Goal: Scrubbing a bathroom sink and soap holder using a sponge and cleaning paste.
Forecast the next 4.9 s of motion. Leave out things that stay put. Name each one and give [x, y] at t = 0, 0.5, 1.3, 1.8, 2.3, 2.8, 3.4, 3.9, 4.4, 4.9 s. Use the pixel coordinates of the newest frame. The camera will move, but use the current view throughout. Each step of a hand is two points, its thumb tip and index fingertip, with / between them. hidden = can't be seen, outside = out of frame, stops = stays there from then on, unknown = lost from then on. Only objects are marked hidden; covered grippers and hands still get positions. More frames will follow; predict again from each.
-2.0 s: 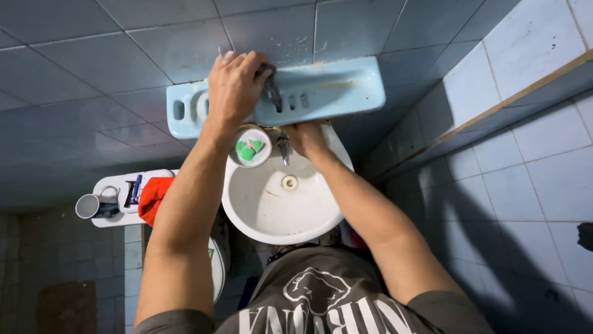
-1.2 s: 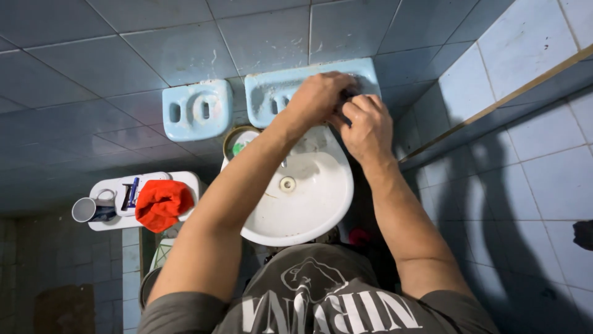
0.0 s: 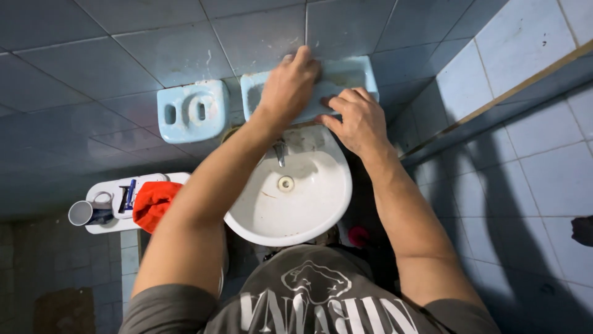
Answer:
dark gray scouring sponge: [313, 71] [275, 84] [266, 83] [319, 78] [297, 79] [262, 85] [354, 80] [342, 91] [345, 91] [350, 104]
left hand: [311, 78]/[311, 75] [269, 84]/[274, 79] [259, 90]/[263, 80] [314, 80]/[317, 71] [290, 84]/[290, 78] [255, 86]/[258, 81] [344, 86]/[357, 70] [339, 91]/[348, 86] [338, 101]/[354, 91] [336, 113]/[353, 100]
right hand: [320, 120]/[325, 103] [323, 123]/[330, 103] [320, 125]/[332, 105] [318, 127]/[329, 107] [322, 118]/[331, 109] [327, 107]/[332, 110] [343, 99]/[376, 77] [342, 95]/[381, 66] [340, 117]/[377, 77] [335, 131]/[358, 82]

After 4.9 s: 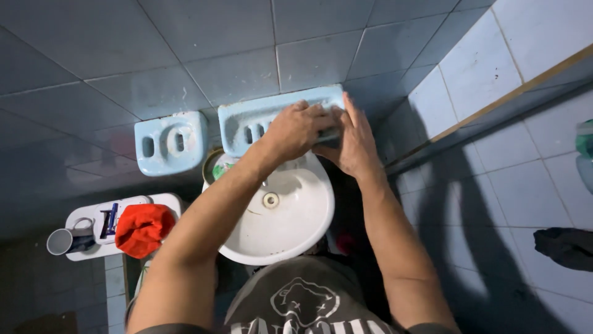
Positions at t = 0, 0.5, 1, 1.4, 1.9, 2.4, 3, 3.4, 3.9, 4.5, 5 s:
dark gray scouring sponge: [328, 124] [310, 129] [301, 129] [281, 136] [294, 126] [248, 137] [258, 135] [271, 127] [258, 104] [277, 111] [259, 107]
left hand: [315, 133]/[331, 120] [312, 144]/[318, 131] [306, 148]/[316, 142] [285, 153]/[293, 146] [301, 150]/[307, 143] [254, 160]/[259, 155] [264, 158]/[264, 147] [271, 130]/[265, 126] [253, 100]/[246, 92] [266, 110]/[269, 104] [255, 107]/[257, 102]
right hand: [315, 151]/[335, 104] [321, 142]/[325, 107] [323, 138]/[327, 107] [327, 143]/[328, 108] [324, 144]/[326, 107] [323, 140]/[328, 110] [313, 145]/[309, 118] [290, 155]/[282, 131] [270, 156]/[284, 126] [265, 154]/[277, 116] [276, 154]/[293, 126]

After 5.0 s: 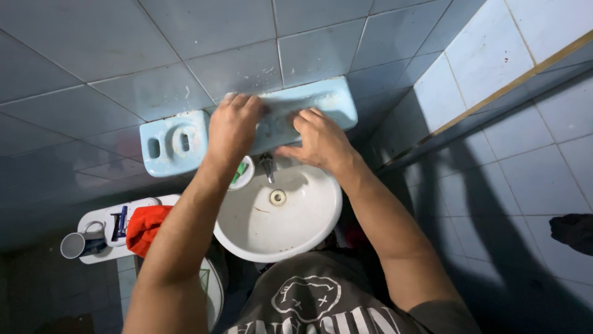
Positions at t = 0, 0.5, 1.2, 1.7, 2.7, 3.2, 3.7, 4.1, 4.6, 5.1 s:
dark gray scouring sponge: [261, 109] [249, 103] [252, 111] [193, 139] [186, 158] hidden hidden hidden [199, 124] [197, 151]
left hand: [257, 109]/[259, 104] [250, 106]/[252, 105] [247, 114]/[250, 110] [189, 132]/[186, 130] [190, 161]/[190, 153] [208, 129]/[207, 124] [210, 131]/[209, 127] [211, 122]/[210, 120] [214, 142]/[211, 135] [216, 162]/[214, 156]
right hand: [280, 156]/[296, 127] [281, 153]/[291, 123] [289, 146]/[292, 121] [215, 161]/[205, 134] [225, 153]/[211, 134] [232, 158]/[201, 108] [234, 155]/[210, 108] [233, 154]/[214, 107] [239, 150]/[215, 118] [231, 161]/[214, 119]

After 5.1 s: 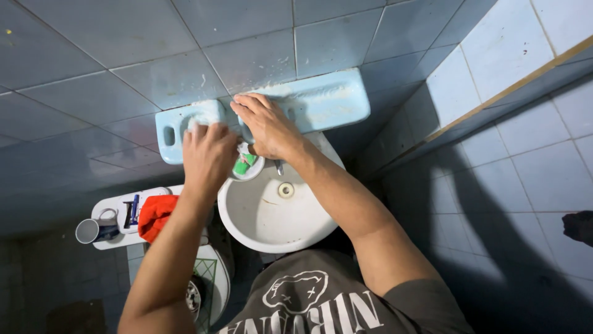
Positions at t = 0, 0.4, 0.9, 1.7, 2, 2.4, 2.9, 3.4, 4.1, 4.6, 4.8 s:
dark gray scouring sponge: [217, 136] [215, 158] [156, 139] [208, 100] [179, 102] [193, 104] [185, 108] [191, 119] [204, 121] [197, 123] [198, 123]
left hand: [235, 147]/[235, 141] [226, 162]/[219, 152] [156, 144]/[156, 135] [213, 104]/[209, 101] [179, 102]/[173, 101] [201, 111]/[198, 102] [183, 115]/[186, 107] [185, 124]/[191, 123] [202, 123]/[210, 118] [191, 135]/[208, 130] [193, 135]/[209, 128]
right hand: [250, 147]/[235, 104] [254, 144]/[228, 112] [253, 150]/[230, 118] [254, 157]/[241, 126] [253, 156]/[220, 128] [238, 161]/[227, 129] [227, 155]/[226, 131] [232, 154]/[224, 123] [230, 157]/[220, 99] [230, 156]/[221, 103] [231, 155]/[220, 105]

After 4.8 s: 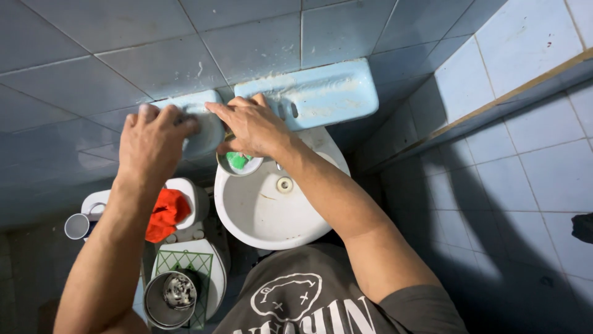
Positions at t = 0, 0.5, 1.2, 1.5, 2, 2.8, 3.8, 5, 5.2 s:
dark gray scouring sponge: [185, 121] [187, 136] [204, 119] [212, 133] [198, 148] [179, 172] [160, 145] [167, 114] [211, 108]
left hand: [180, 133]/[197, 126] [177, 141]/[191, 136] [203, 123]/[207, 112] [210, 136]/[220, 126] [221, 131]/[220, 120] [189, 164]/[177, 161] [147, 144]/[154, 133] [171, 119]/[163, 101] [212, 111]/[209, 100]
right hand: [219, 155]/[208, 103] [217, 156]/[209, 102] [222, 149]/[207, 94] [226, 148]/[207, 96] [232, 149]/[210, 98] [226, 155]/[207, 136] [227, 160]/[208, 137] [223, 153]/[214, 84] [223, 155]/[212, 86]

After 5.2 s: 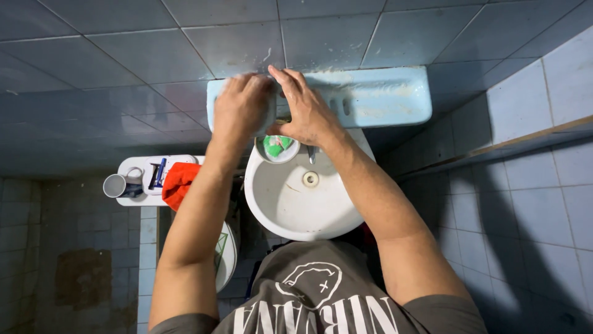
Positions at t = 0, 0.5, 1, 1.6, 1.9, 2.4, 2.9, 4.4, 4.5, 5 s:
dark gray scouring sponge: [266, 88] [268, 95] [260, 98] [265, 83] [262, 93] [265, 110] [261, 110] [263, 99] [261, 111] [259, 111]
left hand: [267, 91]/[266, 80] [267, 99]/[272, 88] [251, 107]/[259, 99] [265, 88]/[259, 78] [263, 96]/[256, 87] [271, 108]/[262, 107] [262, 106]/[262, 105] [258, 98]/[260, 91] [266, 108]/[259, 104] [262, 108]/[257, 104]
right hand: [269, 136]/[272, 66] [272, 132]/[280, 88] [272, 132]/[280, 109] [275, 130]/[285, 112] [281, 126]/[284, 109] [290, 108]/[285, 83] [292, 102]/[283, 82] [322, 103]/[324, 89] [325, 103]/[326, 84] [330, 88]/[330, 72]

